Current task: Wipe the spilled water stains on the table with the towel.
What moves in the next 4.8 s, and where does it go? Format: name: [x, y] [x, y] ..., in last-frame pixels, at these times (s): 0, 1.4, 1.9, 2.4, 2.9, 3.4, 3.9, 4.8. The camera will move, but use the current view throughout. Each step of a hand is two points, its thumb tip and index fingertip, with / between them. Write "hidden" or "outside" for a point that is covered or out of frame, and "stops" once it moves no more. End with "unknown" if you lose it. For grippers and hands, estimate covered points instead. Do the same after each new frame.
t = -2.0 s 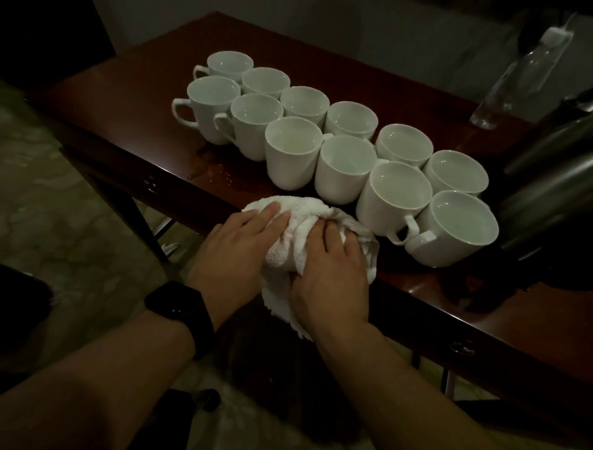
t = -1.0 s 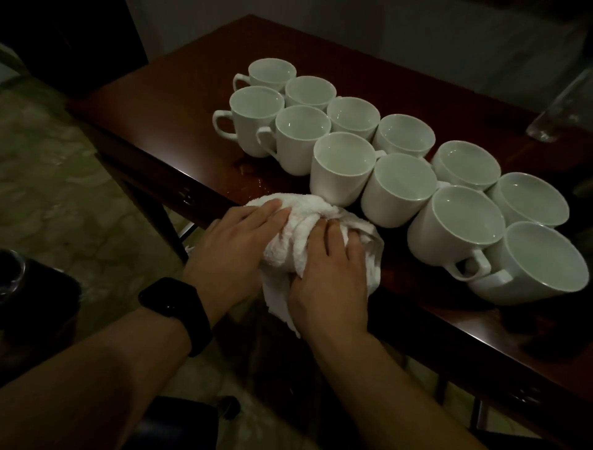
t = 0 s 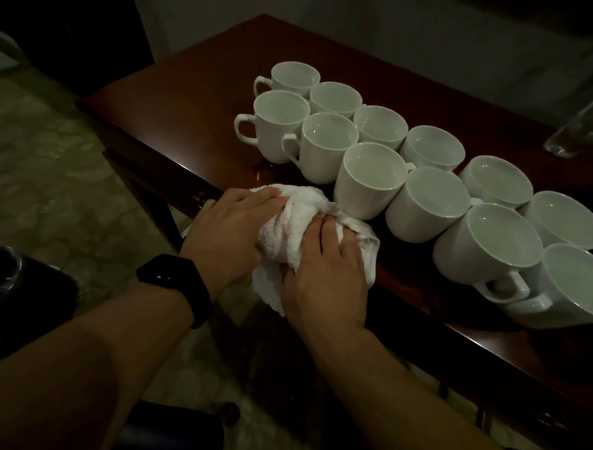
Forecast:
white towel: [295, 236] [277, 224] [264, 215] [257, 210] [248, 203] [243, 198] [239, 195] [254, 206]
left hand: [254, 239]/[282, 190] [258, 220]/[270, 185] [238, 198]/[254, 166] [227, 189]/[252, 163] [219, 179]/[245, 158] [214, 172]/[238, 153] [210, 168]/[234, 149] [228, 184]/[246, 166]
right hand: [281, 258]/[316, 209] [260, 235]/[301, 201] [235, 224]/[286, 186] [232, 215]/[277, 177] [225, 212]/[265, 168] [226, 212]/[261, 175] [220, 205]/[257, 167] [245, 223]/[266, 182]

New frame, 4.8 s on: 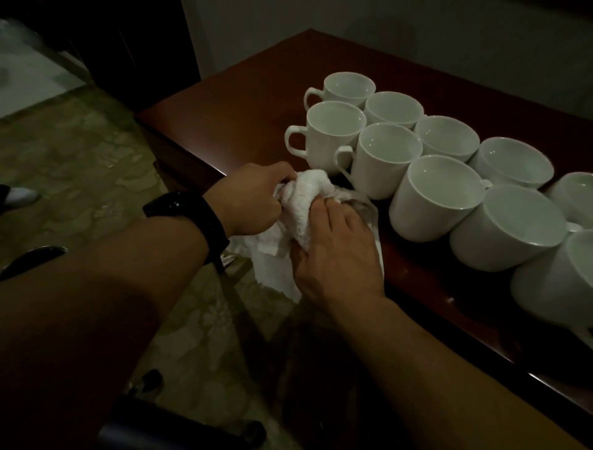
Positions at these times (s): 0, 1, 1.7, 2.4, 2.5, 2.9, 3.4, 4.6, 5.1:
white towel: [300, 221] [338, 259] [366, 276] [388, 291] [393, 293] [387, 289] [397, 303] [350, 260] [334, 245]
left hand: [275, 197]/[293, 179] [312, 237]/[327, 218] [335, 259]/[349, 233] [374, 287]/[374, 240] [388, 302]/[377, 242] [381, 318]/[374, 238] [396, 320]/[383, 257] [323, 240]/[327, 205] [325, 230]/[306, 192]
right hand: [291, 239]/[315, 196] [333, 280]/[350, 229] [360, 302]/[375, 249] [395, 313]/[396, 271] [397, 310]/[395, 266] [393, 317]/[396, 265] [407, 330]/[409, 281] [338, 277]/[375, 215] [343, 224]/[364, 203]

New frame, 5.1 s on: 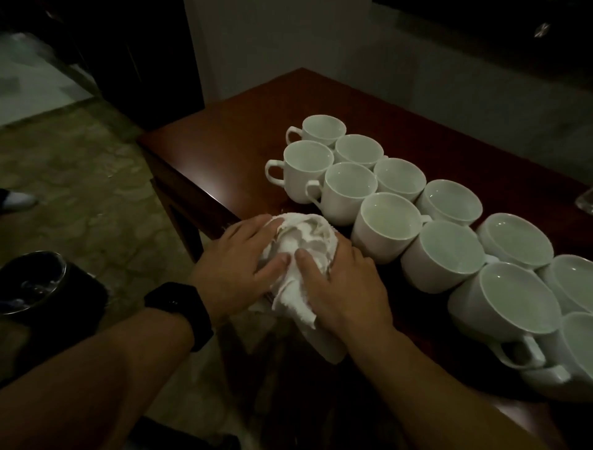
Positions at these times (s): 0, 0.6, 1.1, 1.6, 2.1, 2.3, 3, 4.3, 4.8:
white towel: [298, 264] [287, 258] [288, 259] [289, 255] [283, 245] [280, 240] [274, 235] [270, 229] [286, 245]
left hand: [288, 252]/[280, 217] [287, 255]/[284, 217] [293, 247]/[284, 214] [293, 233]/[286, 222] [288, 226]/[284, 215] [285, 216]/[281, 210] [283, 212]/[277, 213] [283, 198]/[284, 202] [293, 221]/[289, 224]
right hand: [302, 248]/[329, 229] [261, 295]/[298, 220] [276, 268]/[311, 217] [290, 242]/[312, 224] [281, 238]/[306, 212] [278, 233]/[303, 208] [282, 224]/[298, 211] [279, 213]/[294, 202] [294, 233]/[311, 216]

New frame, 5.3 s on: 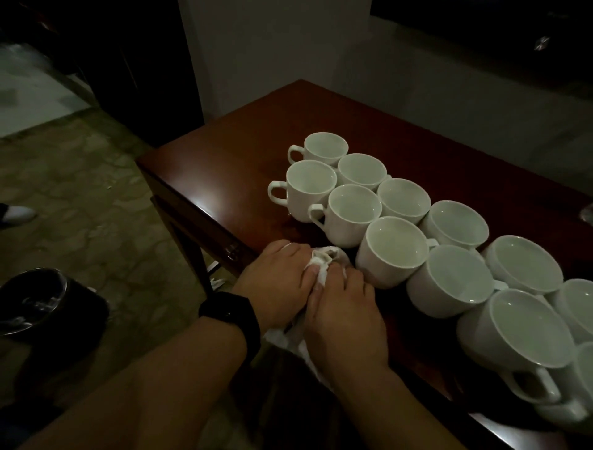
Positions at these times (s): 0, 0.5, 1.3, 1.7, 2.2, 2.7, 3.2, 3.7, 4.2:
white towel: [309, 295] [284, 268] [257, 249] [246, 243] [239, 235] [239, 232] [240, 230] [234, 225] [230, 224]
left hand: [312, 270]/[307, 260] [290, 237]/[293, 232] [258, 219]/[264, 217] [249, 213]/[257, 212] [241, 205]/[247, 210] [242, 202]/[247, 207] [243, 199]/[247, 207] [235, 203]/[241, 209] [234, 203]/[237, 209]
right hand: [317, 286]/[327, 263] [293, 261]/[304, 239] [264, 237]/[279, 216] [252, 229]/[270, 205] [249, 225]/[264, 213] [242, 227]/[255, 205] [241, 221]/[254, 204] [238, 214]/[263, 211] [241, 213]/[265, 211]

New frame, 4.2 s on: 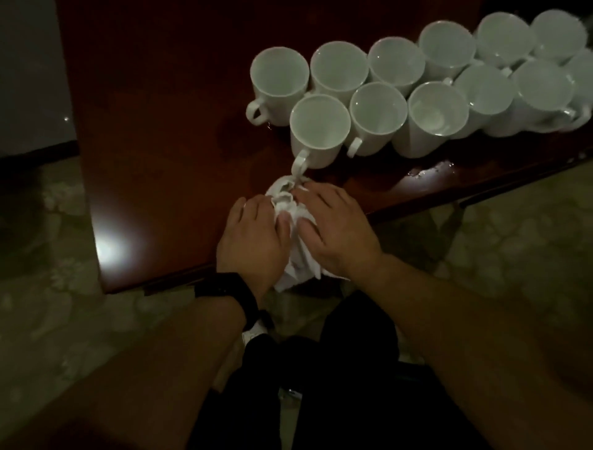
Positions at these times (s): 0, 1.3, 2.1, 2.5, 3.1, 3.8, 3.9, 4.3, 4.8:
white towel: [295, 232] [308, 232] [336, 212] [349, 209] [377, 200] [413, 191] [416, 191] [423, 189] [408, 198]
left hand: [281, 215]/[266, 215] [304, 230]/[283, 197] [340, 234]/[309, 182] [339, 240]/[360, 189] [386, 230]/[397, 168] [442, 223]/[437, 161] [447, 224]/[443, 163] [445, 218]/[443, 168] [422, 220]/[427, 174]
right hand: [303, 216]/[300, 191] [313, 220]/[338, 189] [346, 206]/[389, 190] [361, 192]/[393, 173] [398, 181]/[421, 165] [433, 175]/[445, 156] [438, 173]/[448, 155] [452, 172]/[457, 152] [435, 180]/[450, 158]

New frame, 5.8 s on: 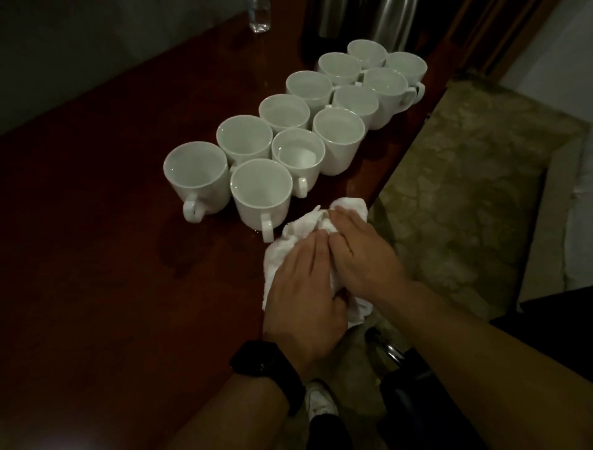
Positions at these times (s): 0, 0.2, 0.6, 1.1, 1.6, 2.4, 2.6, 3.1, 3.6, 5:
white towel: [319, 265] [311, 275] [303, 290] [320, 266] [321, 249] [343, 223] [347, 217] [337, 236] [313, 276] [244, 300]
left hand: [342, 290]/[326, 245] [331, 294]/[316, 234] [320, 296]/[312, 243] [343, 265]/[317, 224] [344, 259]/[320, 224] [374, 225]/[350, 199] [382, 216]/[354, 185] [362, 242]/[345, 201] [332, 279]/[322, 226] [245, 297]/[273, 251]
right hand: [335, 234]/[330, 208] [331, 269]/[331, 253] [321, 288]/[327, 267] [320, 220]/[325, 211] [330, 201]/[331, 205] [357, 175]/[354, 175] [358, 169]/[354, 172] [356, 189]/[353, 194] [338, 226]/[330, 224] [276, 257]/[295, 255]

